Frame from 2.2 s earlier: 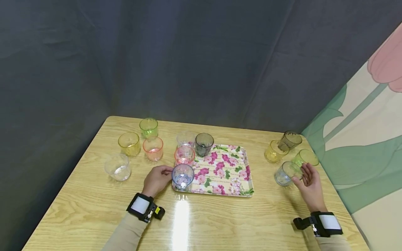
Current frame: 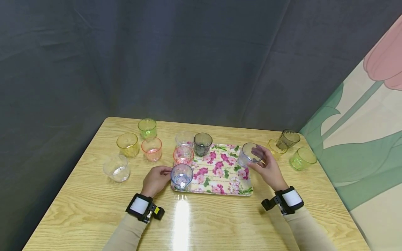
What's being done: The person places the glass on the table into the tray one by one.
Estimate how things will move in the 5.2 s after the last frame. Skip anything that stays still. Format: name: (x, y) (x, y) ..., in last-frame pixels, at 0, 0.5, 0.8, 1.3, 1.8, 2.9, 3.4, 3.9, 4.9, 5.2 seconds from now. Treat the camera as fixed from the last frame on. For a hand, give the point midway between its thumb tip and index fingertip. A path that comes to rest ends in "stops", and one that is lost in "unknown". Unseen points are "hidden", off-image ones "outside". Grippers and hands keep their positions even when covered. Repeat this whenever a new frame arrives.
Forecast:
blue glass cup: (249, 155) (235, 152) (229, 153) (218, 153) (207, 158) stops
right hand: (258, 154) (242, 151) (235, 151) (223, 152) (212, 157) (209, 158) (210, 159) (230, 149) (288, 138) (288, 142)

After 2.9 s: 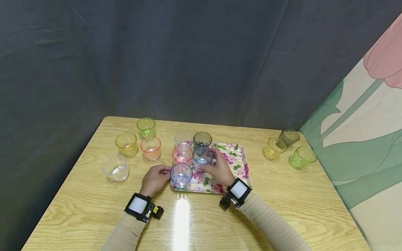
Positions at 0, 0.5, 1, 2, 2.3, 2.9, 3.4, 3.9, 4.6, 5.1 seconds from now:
yellow glass cup: (274, 149) (274, 149) (274, 149) (274, 149) (274, 149) (274, 149) (274, 149) (274, 148) (275, 148) (259, 149)
right hand: (208, 158) (209, 159) (230, 148) (288, 137) (288, 140) (285, 143) (285, 145) (282, 145) (282, 144) (264, 147)

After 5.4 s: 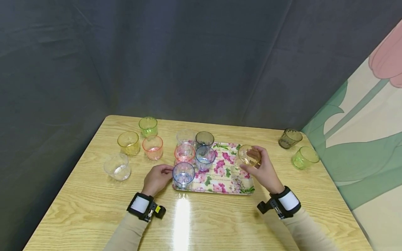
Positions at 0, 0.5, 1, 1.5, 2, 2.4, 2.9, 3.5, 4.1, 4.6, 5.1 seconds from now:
yellow glass cup: (248, 157) (228, 169) (217, 175) (210, 177) (207, 177) stops
left hand: (179, 171) (179, 171) (179, 171) (179, 171) (179, 171) (179, 171) (179, 171) (179, 171) (178, 171) (179, 171) (174, 165)
right hand: (252, 155) (231, 169) (220, 175) (213, 180) (211, 180) (209, 179) (211, 177) (245, 167) (256, 188) stops

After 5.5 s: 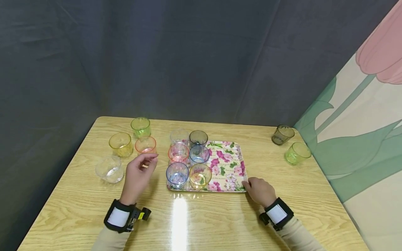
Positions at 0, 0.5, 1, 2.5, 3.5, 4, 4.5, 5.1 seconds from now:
clear glass cup: (111, 169) (111, 169) (111, 169) (112, 169) (130, 160) (155, 159) (194, 178) (204, 179)
left hand: (161, 158) (111, 150) (99, 162) (118, 165) (139, 158) (164, 159) (197, 177) (201, 176)
right hand: (251, 187) (251, 187) (251, 187) (252, 187) (251, 165) (243, 159) (228, 154) (219, 167)

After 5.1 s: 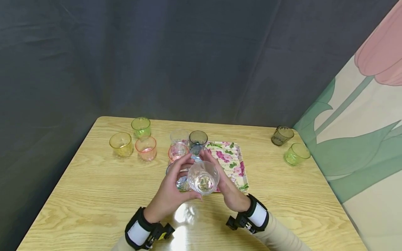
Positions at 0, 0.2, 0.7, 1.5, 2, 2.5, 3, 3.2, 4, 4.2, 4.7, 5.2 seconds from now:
clear glass cup: (203, 177) (203, 176) (207, 169) (227, 144) (217, 143) stops
left hand: (201, 175) (197, 171) (188, 168) (172, 182) (173, 182) (173, 182) (173, 182) (173, 182) (173, 182) (173, 182) (172, 181) (164, 172)
right hand: (218, 165) (214, 171) (215, 168) (234, 140) (223, 142) (222, 142) (222, 141) (223, 140) (250, 146) (255, 160) (252, 188) (252, 189)

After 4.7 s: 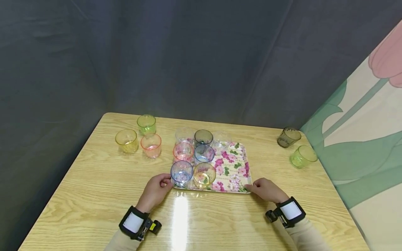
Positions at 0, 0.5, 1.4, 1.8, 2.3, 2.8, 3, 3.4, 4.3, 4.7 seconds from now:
left hand: (176, 179) (168, 171) (156, 132) (158, 134) (157, 136) (156, 139) (157, 142) (158, 143) stops

